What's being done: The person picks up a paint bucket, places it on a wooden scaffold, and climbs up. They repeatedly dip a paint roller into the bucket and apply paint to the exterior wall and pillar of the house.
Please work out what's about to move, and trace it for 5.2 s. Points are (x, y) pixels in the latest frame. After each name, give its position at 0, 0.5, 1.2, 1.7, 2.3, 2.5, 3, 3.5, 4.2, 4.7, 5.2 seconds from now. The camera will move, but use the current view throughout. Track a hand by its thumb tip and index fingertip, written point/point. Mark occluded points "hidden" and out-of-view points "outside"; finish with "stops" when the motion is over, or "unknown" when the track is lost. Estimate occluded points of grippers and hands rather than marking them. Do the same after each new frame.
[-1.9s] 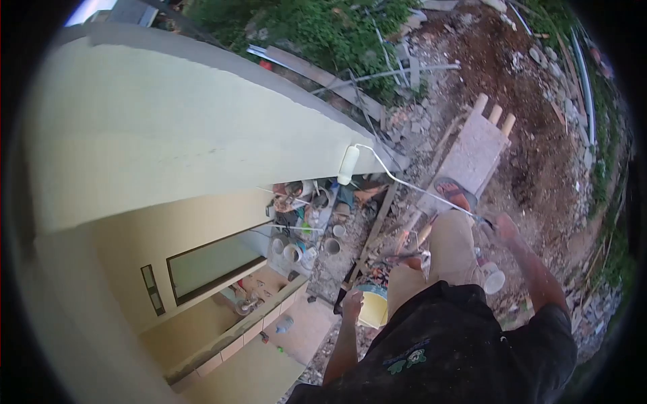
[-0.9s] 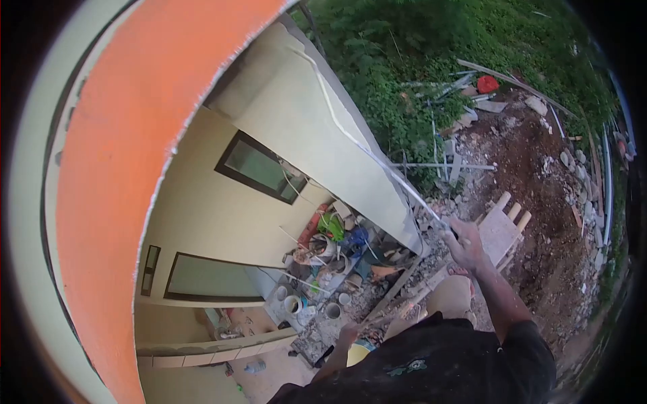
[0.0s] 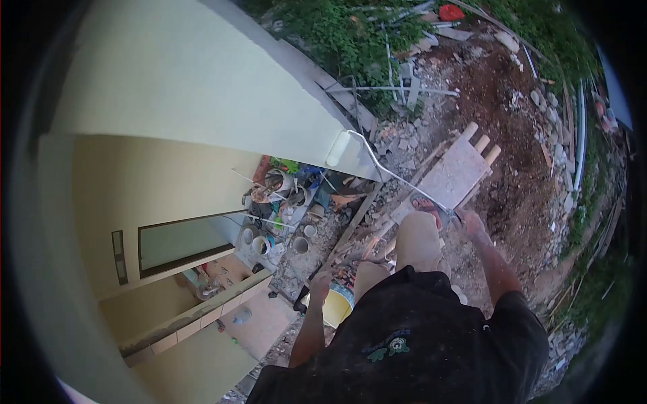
long-handled paint roller: (385, 171) (392, 177) (391, 174) (394, 171) (375, 168) (361, 157) (356, 145) (296, 286) (325, 314) (335, 298) (328, 307)
left hand: (330, 277)/(330, 278) (333, 285)/(332, 283) (335, 279)/(335, 275) (337, 281)/(337, 279) (336, 270)/(337, 269) (336, 269)/(336, 270) (345, 268)/(345, 265) (350, 273)/(357, 260) (352, 314)/(359, 309) (402, 305)/(406, 302) (391, 308)/(395, 303)
right hand: (453, 218)/(456, 215) (445, 212)/(448, 211) (449, 213)/(452, 213) (442, 206)/(446, 208) (462, 228)/(463, 225) (453, 228)/(455, 224) (454, 218)/(458, 216) (362, 260)/(352, 253) (336, 303)/(339, 301) (343, 298)/(346, 295) (336, 301)/(340, 300)

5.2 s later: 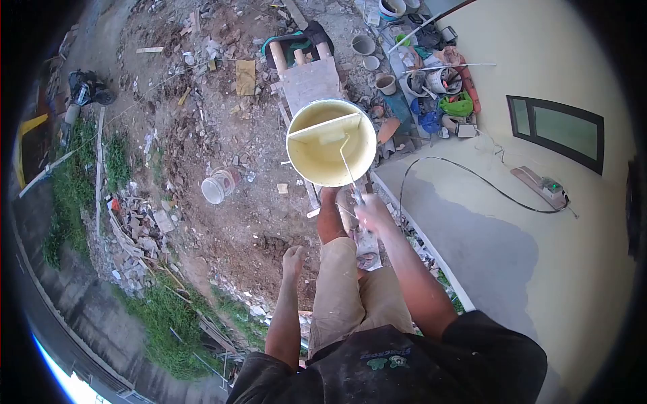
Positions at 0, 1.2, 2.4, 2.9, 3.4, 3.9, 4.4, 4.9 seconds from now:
long-handled paint roller: (347, 167) (342, 170) (353, 173) (357, 172) (347, 161) (367, 216) (535, 269) (545, 307)
left hand: (301, 245)/(303, 246) (302, 250)/(304, 252) (301, 246)/(302, 247) (301, 247)/(301, 249) (308, 226)/(309, 226) (371, 258)/(379, 255) (454, 333)/(457, 327) (514, 299)/(510, 292)
right hand: (361, 205)/(357, 206) (366, 222)/(363, 223) (384, 232)/(381, 237) (380, 216)/(376, 221) (357, 182)/(356, 185) (398, 293)/(397, 268) (440, 346)/(471, 331) (425, 340)/(438, 332)

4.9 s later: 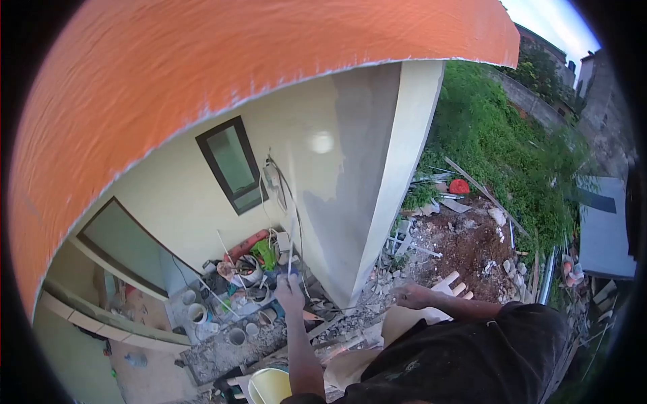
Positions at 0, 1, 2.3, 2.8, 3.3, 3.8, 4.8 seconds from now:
long-handled paint roller: (294, 214) (345, 165) (351, 197) (355, 140) (355, 240) (357, 221) (348, 201)
left hand: (292, 276)/(292, 280) (326, 231)/(322, 236) (321, 259)/(319, 260) (320, 219)/(315, 223) (321, 285)/(317, 286) (324, 271)/(321, 274) (318, 255)/(315, 256)
right hand: (399, 302)/(390, 290) (415, 308)/(410, 297) (423, 314)/(419, 307) (422, 312)/(416, 305) (423, 323)/(419, 317) (418, 322)/(414, 316) (418, 317)/(415, 311)

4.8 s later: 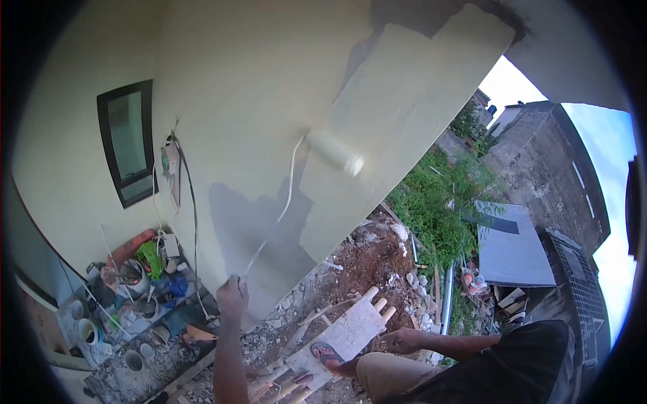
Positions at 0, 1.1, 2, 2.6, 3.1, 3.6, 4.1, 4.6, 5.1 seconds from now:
long-handled paint roller: (287, 205) (329, 52) (331, 78) (364, 63) (308, 183) (272, 269) (269, 221) (273, 170) (253, 250)
left hand: (243, 280)/(238, 281) (258, 173)/(247, 180) (249, 185)/(240, 194) (276, 182)/(264, 191) (256, 268)/(250, 272) (239, 323)/(235, 322) (234, 287)/(229, 290) (222, 253)/(216, 256) (230, 303)/(227, 304)

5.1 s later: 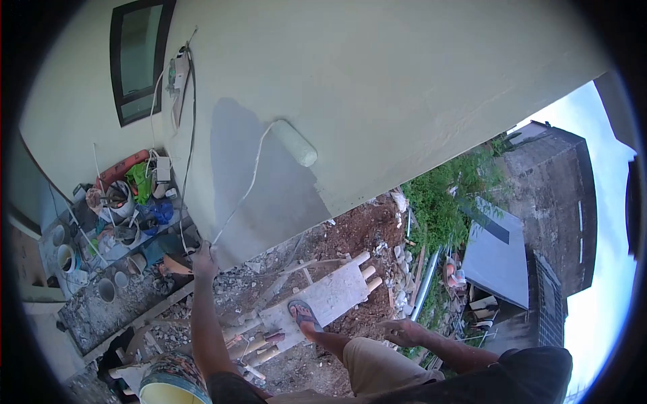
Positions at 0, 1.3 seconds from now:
long-handled paint roller: (252, 185) (264, 218)
left hand: (213, 243)/(209, 244) (223, 268)/(220, 265)

